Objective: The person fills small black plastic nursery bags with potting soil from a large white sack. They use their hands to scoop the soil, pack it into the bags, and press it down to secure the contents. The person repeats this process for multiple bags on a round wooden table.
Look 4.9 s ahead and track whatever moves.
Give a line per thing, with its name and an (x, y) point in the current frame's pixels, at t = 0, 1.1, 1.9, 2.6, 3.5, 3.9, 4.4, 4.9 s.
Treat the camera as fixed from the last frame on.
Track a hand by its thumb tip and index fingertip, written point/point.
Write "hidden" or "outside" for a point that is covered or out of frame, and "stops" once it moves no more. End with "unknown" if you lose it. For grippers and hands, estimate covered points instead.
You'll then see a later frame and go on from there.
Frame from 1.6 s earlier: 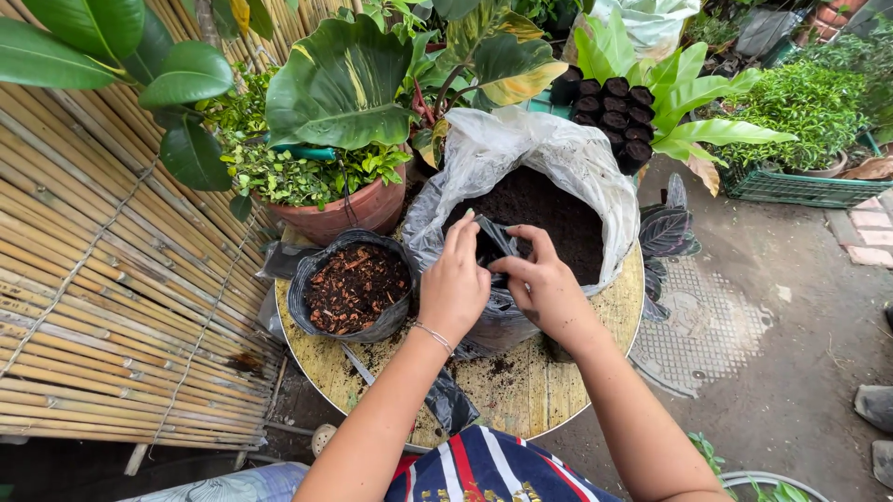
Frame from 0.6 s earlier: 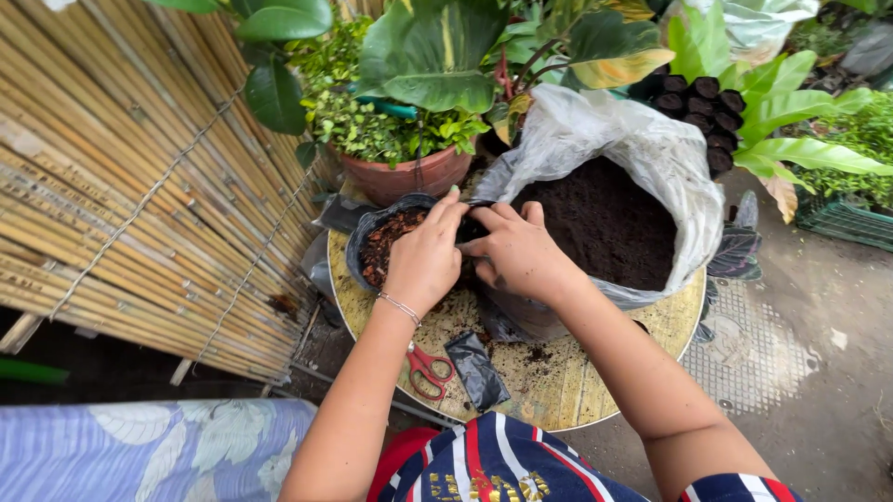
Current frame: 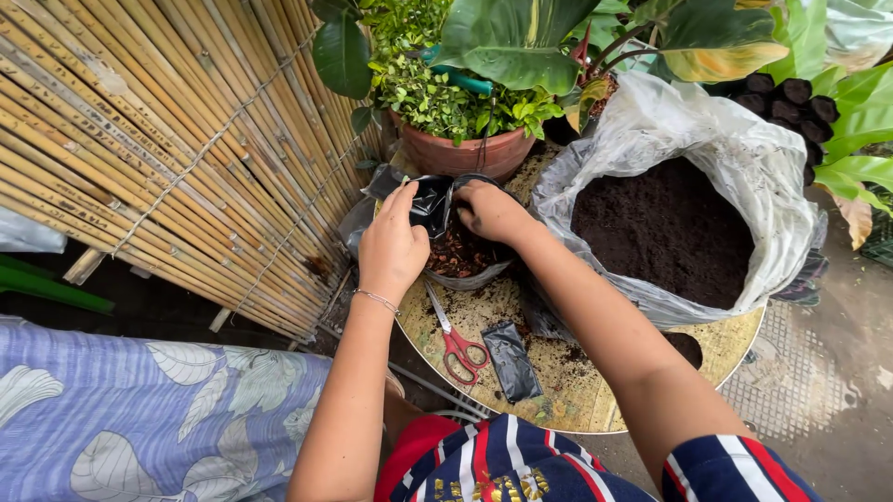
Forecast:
small black plastic nursery bag: (431, 204) (435, 206) (427, 207) (456, 222) (460, 221) (461, 221) (447, 230) (444, 233)
left hand: (411, 229)/(412, 183) (416, 228)/(418, 186) (415, 231)/(410, 191) (458, 225)/(455, 207) (456, 230)/(449, 202) (457, 232)/(451, 207) (429, 236)/(433, 210) (428, 232)/(427, 204)
right hand: (462, 215)/(453, 198) (431, 249)/(422, 224) (467, 221)/(462, 201) (456, 211)/(451, 189) (469, 230)/(448, 200) (466, 226)/(454, 198) (458, 207)/(453, 193) (471, 274)/(460, 220)

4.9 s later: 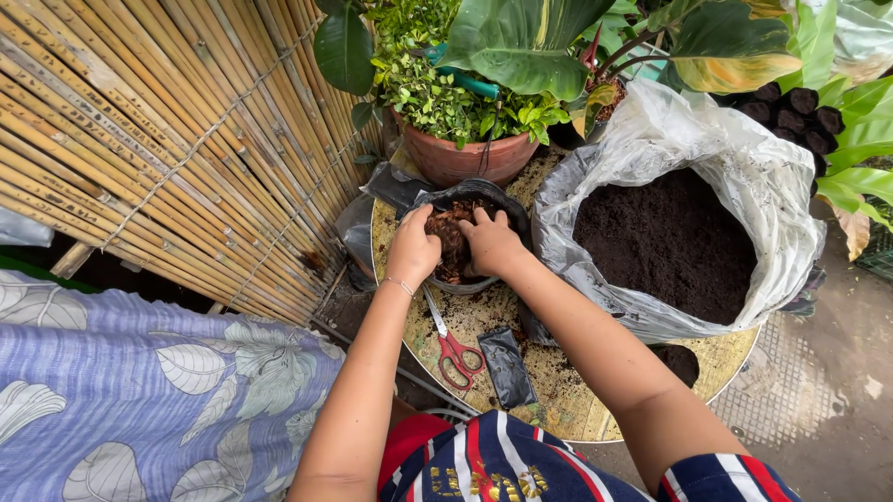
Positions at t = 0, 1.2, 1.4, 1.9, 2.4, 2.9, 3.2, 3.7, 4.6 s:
small black plastic nursery bag: (445, 234) (459, 237) (457, 233) (458, 243) (456, 245) (452, 247) (451, 250) (446, 255) (451, 249)
left hand: (429, 234)/(428, 205) (454, 239)/(459, 226) (448, 227)/(446, 216) (443, 227)/(447, 212) (439, 233)/(447, 224) (430, 235)/(434, 231) (444, 231)/(438, 223) (437, 232)/(431, 229) (434, 231)/(427, 228)
right hand: (470, 276)/(461, 222) (465, 193)/(467, 172) (454, 213)/(452, 191) (464, 236)/(457, 224) (477, 220)/(464, 207) (465, 250)/(463, 223) (461, 251)/(447, 232) (454, 262)/(437, 251) (490, 247)/(471, 233)

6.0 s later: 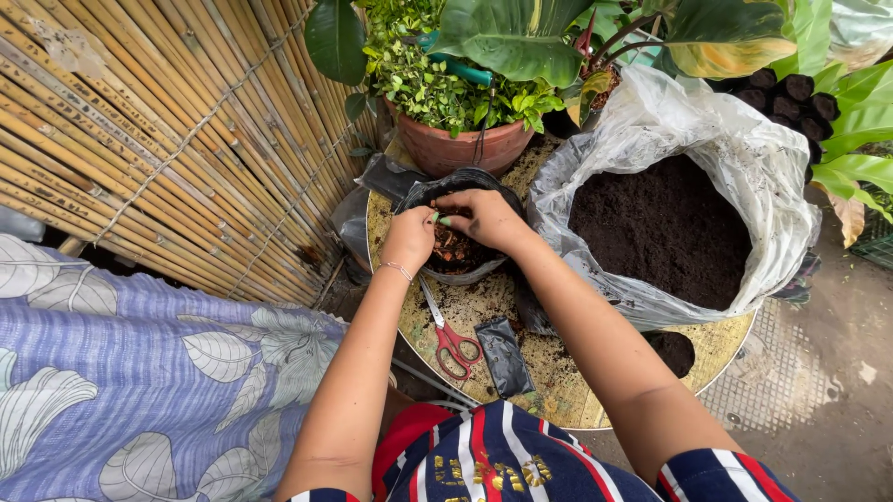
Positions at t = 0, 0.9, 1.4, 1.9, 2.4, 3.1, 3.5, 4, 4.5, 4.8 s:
small black plastic nursery bag: (449, 241) (446, 235) (454, 235) (492, 199) (664, 235) (652, 260) (662, 257) (650, 260) (642, 248) (643, 247)
left hand: (432, 216)/(433, 212) (435, 216)/(439, 210) (440, 222)/(435, 215) (467, 168)/(468, 163) (663, 260)/(666, 248) (665, 285)/(668, 258) (661, 280)/(660, 258) (657, 230)/(648, 220) (631, 225)/(638, 211) (635, 220)/(629, 217)
right hand: (446, 221)/(438, 202) (455, 243)/(446, 223) (488, 203)/(486, 184) (499, 191)/(494, 164) (669, 223)/(665, 208) (656, 249)/(657, 240) (667, 235)/(665, 238) (656, 288)/(696, 224) (657, 235)/(680, 178) (654, 244)/(652, 208)

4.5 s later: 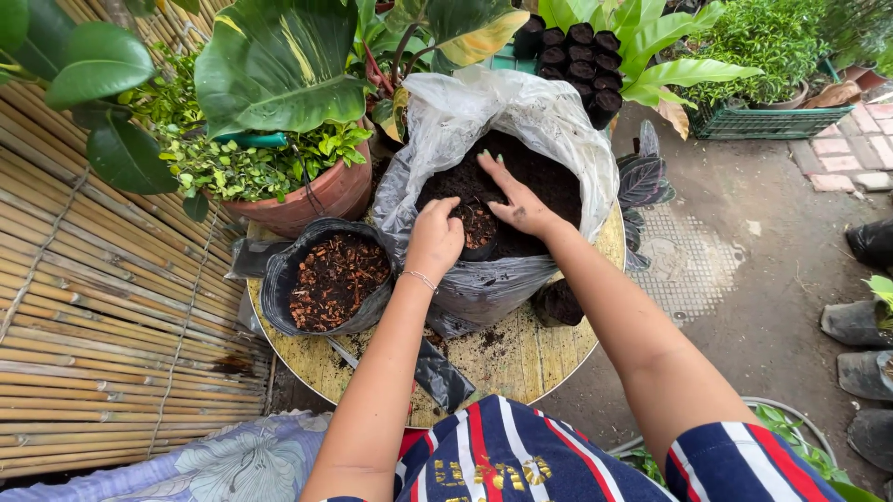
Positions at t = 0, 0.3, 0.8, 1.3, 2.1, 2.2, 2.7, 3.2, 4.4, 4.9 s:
small black plastic nursery bag: (473, 230) (475, 228) (491, 233) (486, 234) (480, 234) (481, 231) (487, 231) (482, 234) (474, 248) (479, 248)
left hand: (452, 215)/(455, 200) (456, 209)/(453, 207) (471, 206)/(471, 213) (499, 266)/(463, 193) (497, 249)/(475, 209) (492, 239)/(473, 208) (466, 211)/(467, 210) (462, 208)/(460, 209) (456, 214)/(455, 218) (468, 225)/(463, 220)
right hand: (491, 208)/(480, 155) (491, 218)/(473, 189) (525, 160)/(519, 161) (563, 146)/(544, 157) (480, 166)/(483, 180) (477, 170)/(480, 181) (500, 195)/(490, 178) (488, 234)/(472, 197) (481, 263)/(467, 238) (492, 262)/(480, 223)

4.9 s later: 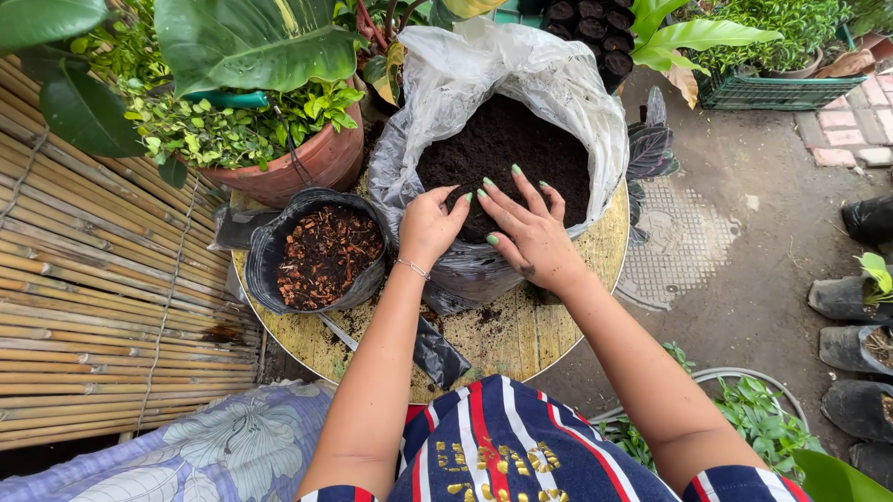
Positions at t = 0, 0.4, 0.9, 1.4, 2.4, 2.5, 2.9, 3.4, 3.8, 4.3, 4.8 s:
left hand: (468, 196)/(462, 192) (461, 200)/(458, 189) (503, 244)/(464, 167) (488, 204)/(455, 163) (501, 243)/(453, 154) (494, 227)/(451, 159) (462, 189)/(459, 186) (459, 181)/(461, 183) (458, 182)/(459, 182) (447, 179)/(454, 185) (448, 176)/(440, 172)
right hand: (493, 238)/(482, 195) (478, 245)/(469, 205) (496, 173)/(486, 145) (510, 221)/(509, 193) (503, 136)/(493, 148) (486, 142)/(479, 153) (485, 175)/(474, 166) (484, 223)/(463, 201) (485, 248)/(473, 201) (488, 209)/(482, 175) (457, 183)/(457, 169)

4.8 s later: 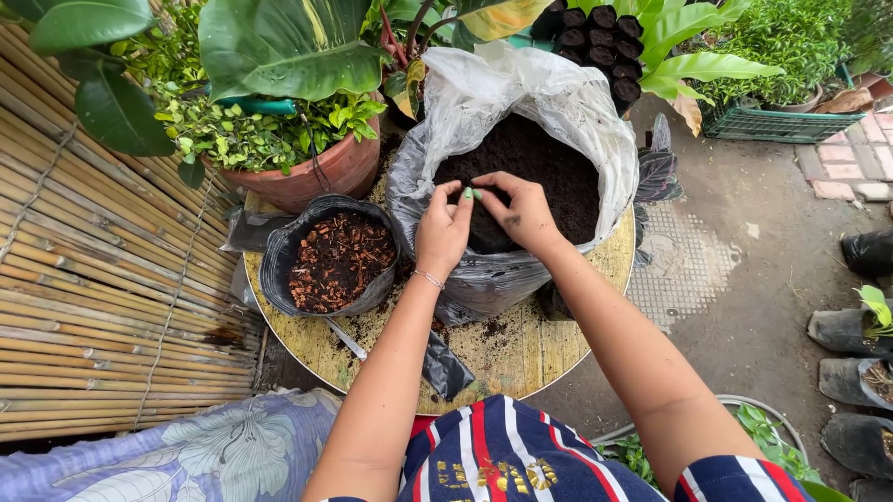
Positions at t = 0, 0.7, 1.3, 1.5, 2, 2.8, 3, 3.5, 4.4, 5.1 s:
small black plastic nursery bag: (486, 224) (493, 233) (498, 231) (488, 234) (479, 229) (497, 196) (495, 193) (492, 210) (503, 203) (629, 249)
left hand: (467, 192)/(459, 188) (485, 207)/(480, 215) (481, 212)/(482, 199) (478, 208)/(479, 196) (450, 189)/(463, 184) (462, 183)/(467, 171) (454, 186)/(491, 170) (443, 186)/(493, 175) (484, 221)/(499, 203) (559, 301)/(563, 280)
right hand: (476, 199)/(476, 186) (499, 216)/(503, 193) (527, 197)/(518, 182) (491, 252)/(487, 207) (476, 257)/(473, 209) (488, 213)/(487, 167) (484, 195)/(494, 151) (509, 240)/(470, 190) (514, 252)/(465, 171) (624, 275)/(624, 230)

